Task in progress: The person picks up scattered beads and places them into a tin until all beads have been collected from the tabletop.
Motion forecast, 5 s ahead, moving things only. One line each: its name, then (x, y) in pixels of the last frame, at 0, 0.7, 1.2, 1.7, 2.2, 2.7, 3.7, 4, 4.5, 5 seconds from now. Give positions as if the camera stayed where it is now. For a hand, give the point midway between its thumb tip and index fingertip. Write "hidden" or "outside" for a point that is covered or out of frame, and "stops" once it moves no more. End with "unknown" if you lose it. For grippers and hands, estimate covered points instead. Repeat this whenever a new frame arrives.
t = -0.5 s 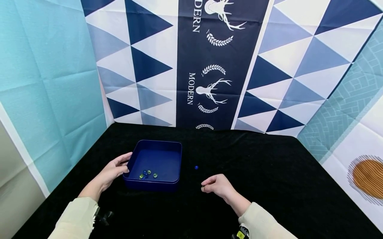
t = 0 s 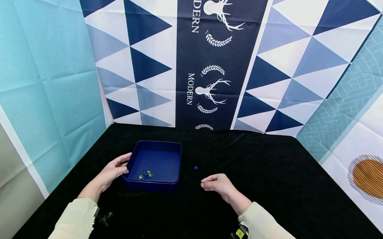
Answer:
green glass bead: (202, 185) (198, 175) (193, 169) (186, 164) (178, 162) (172, 162) (161, 155) (148, 169) stops
right hand: (208, 184) (204, 174) (199, 169) (193, 164) (184, 161) (178, 158) (168, 152) (167, 152) (174, 155) (185, 158)

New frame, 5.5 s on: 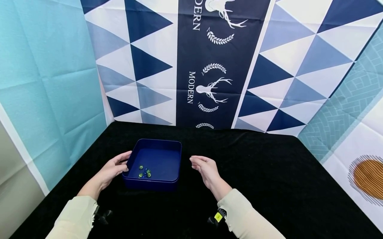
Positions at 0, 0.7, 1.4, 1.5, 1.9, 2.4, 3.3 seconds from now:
blue glass bead: hidden hidden (196, 165) (197, 164) (199, 160) (199, 157) hidden
right hand: (197, 158) (201, 165) (202, 167) (202, 167) (205, 161) (205, 158) unknown

